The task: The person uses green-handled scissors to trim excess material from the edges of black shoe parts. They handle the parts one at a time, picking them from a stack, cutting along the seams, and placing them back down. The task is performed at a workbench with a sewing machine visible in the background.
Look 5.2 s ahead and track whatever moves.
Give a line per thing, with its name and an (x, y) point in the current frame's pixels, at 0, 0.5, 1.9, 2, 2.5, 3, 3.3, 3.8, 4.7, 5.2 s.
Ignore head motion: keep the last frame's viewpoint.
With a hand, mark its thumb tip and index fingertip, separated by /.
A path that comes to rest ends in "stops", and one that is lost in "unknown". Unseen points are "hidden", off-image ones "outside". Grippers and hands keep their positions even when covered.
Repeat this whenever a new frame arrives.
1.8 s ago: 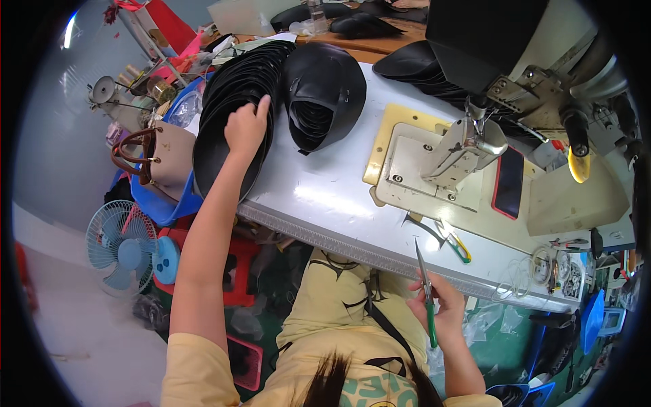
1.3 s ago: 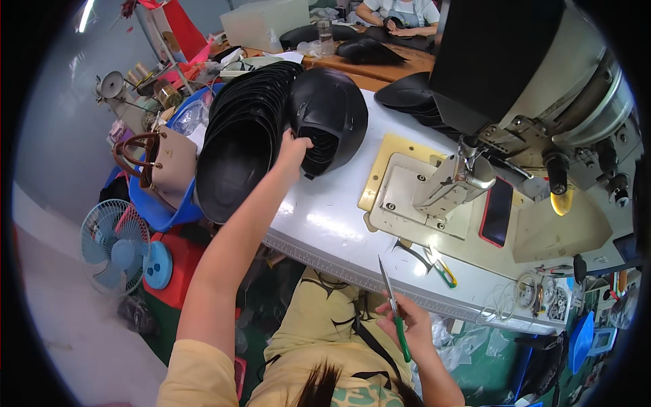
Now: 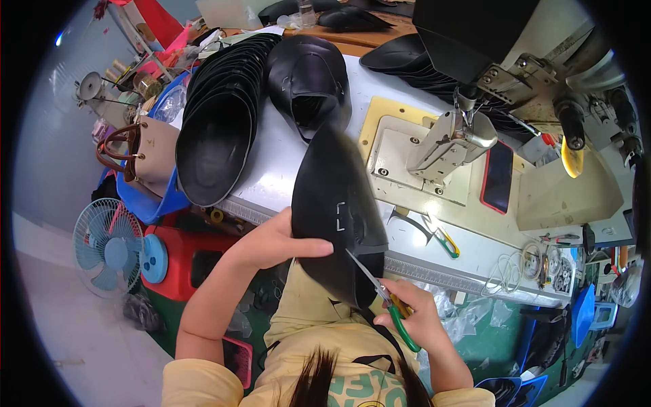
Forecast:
green and yellow handled scissors: (384, 296) (396, 300) (391, 307) (385, 308) (383, 322) (421, 278) (399, 276) (400, 290) (404, 298) (410, 298)
black leather shoe upper: (339, 219) (339, 227) (322, 252) (313, 260) (321, 336) (351, 241) (362, 237) (367, 257) (351, 272) (342, 274)
left hand: (326, 243)/(340, 224) (352, 260)/(359, 234) (278, 318)/(289, 288) (271, 322)/(283, 296) (303, 313)/(335, 305) (335, 258)/(342, 247) (356, 254)/(348, 241) (365, 259)/(352, 246) (360, 268)/(352, 240) (309, 226)/(306, 213)
right hand: (373, 322)/(381, 281) (383, 326)/(384, 291) (383, 334)/(392, 298) (382, 331)/(387, 296) (397, 333)/(393, 305) (398, 306)/(414, 254) (383, 306)/(392, 251) (390, 325)/(380, 273) (384, 329)/(393, 278) (394, 328)/(395, 288)

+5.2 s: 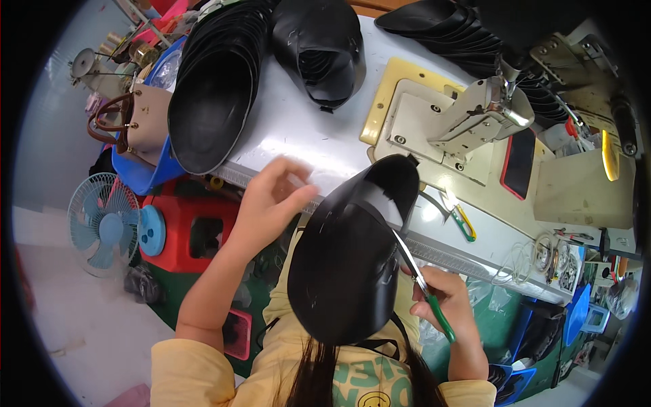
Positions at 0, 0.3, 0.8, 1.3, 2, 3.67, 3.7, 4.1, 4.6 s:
green and yellow handled scissors: (423, 285) (417, 284) (410, 293) (411, 300) (409, 301) (410, 307) (407, 309) (403, 315) (401, 333)
black leather shoe upper: (349, 252) (339, 257) (319, 242) (318, 234) (323, 239) (329, 255) (326, 257) (327, 268) (314, 302)
left hand: (314, 198)/(311, 183) (295, 249)/(311, 237) (281, 248)/(284, 215) (279, 240)/(280, 203) (286, 248)/(291, 221) (296, 252)/(326, 228) (300, 252)/(331, 229) (324, 260)/(348, 239) (334, 295)/(350, 289)
right hand: (404, 318)/(407, 271) (406, 316)/(402, 272) (404, 324)/(388, 283) (410, 331)/(384, 296) (400, 332)/(390, 291) (394, 337)/(396, 303) (394, 339)/(394, 305) (395, 348)/(395, 311) (400, 360)/(397, 329)

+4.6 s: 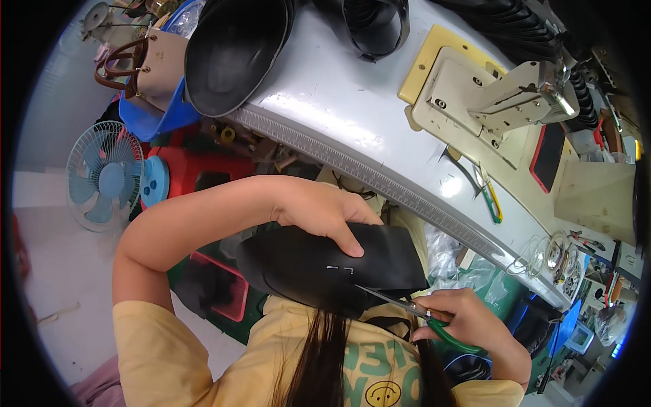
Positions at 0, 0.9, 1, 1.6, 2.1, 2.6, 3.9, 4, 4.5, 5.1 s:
green and yellow handled scissors: (419, 311) (407, 327) (409, 326) (466, 316) (449, 242) (435, 246) (467, 252) (481, 252) (487, 243) (449, 239)
black leather shoe upper: (334, 267) (331, 294) (331, 291) (368, 249) (388, 162) (385, 172) (392, 193) (389, 212) (278, 154) (237, 44)
left hand: (358, 260)/(373, 255) (366, 293)/(375, 294) (369, 292)/(373, 293) (349, 276)/(345, 261) (376, 200)/(391, 157) (381, 208)/(395, 174) (380, 199)/(401, 173) (350, 163)/(388, 172) (251, 111)/(286, 101) outside
right hand: (415, 341)/(416, 306) (408, 353)/(405, 324) (407, 352)/(405, 324) (452, 344)/(459, 307) (417, 273)/(448, 218) (404, 272)/(433, 220) (432, 277)/(458, 231) (450, 276)/(466, 229) (457, 255)/(477, 220) (424, 258)/(443, 225)

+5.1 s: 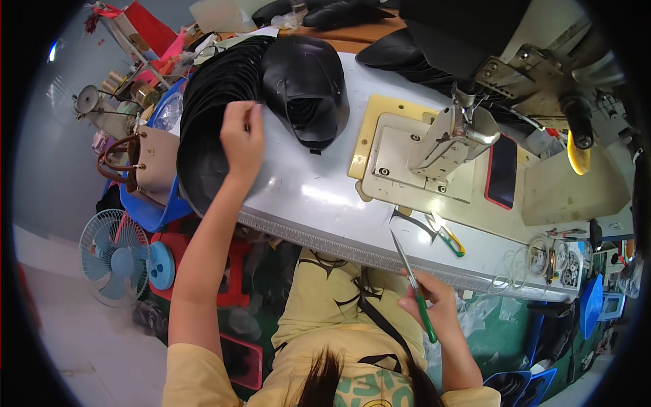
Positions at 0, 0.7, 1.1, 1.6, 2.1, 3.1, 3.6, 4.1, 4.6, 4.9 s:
green and yellow handled scissors: (413, 283) (401, 274) (393, 278) (397, 287) (397, 292) (403, 299) (384, 306) (427, 294) (411, 290) (408, 286)
black leather shoe upper: (305, 91) (310, 124) (345, 199) (343, 219) (343, 223) (337, 233) (311, 296) (328, 258) (382, 253) (374, 264)
left hand: (259, 105)/(253, 104) (301, 126)/(291, 119) (341, 230)/(345, 206) (353, 233)/(356, 219) (354, 236)/(357, 222) (354, 277)/(358, 249) (331, 294)/(366, 285) (318, 263)/(328, 252) (367, 259)/(362, 251) (380, 247)/(368, 245)
right hand: (393, 304)/(405, 273) (381, 300)/(392, 259) (378, 307)/(389, 264) (381, 310)/(383, 277) (379, 311)/(383, 282) (385, 326)/(392, 290) (399, 317)/(395, 290) (424, 318)/(431, 280) (391, 318)/(400, 265) (390, 319)/(396, 268)

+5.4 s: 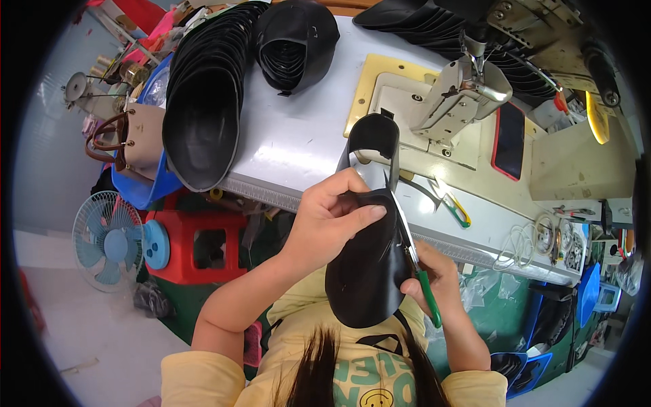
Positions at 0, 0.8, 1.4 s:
green and yellow handled scissors: (414, 257) (418, 262) (422, 269)
left hand: (380, 209)/(368, 206) (381, 211)/(370, 208) (362, 216)/(363, 195)
right hand: (394, 292)/(400, 237) (402, 291)/(402, 245) (400, 299)/(408, 255)

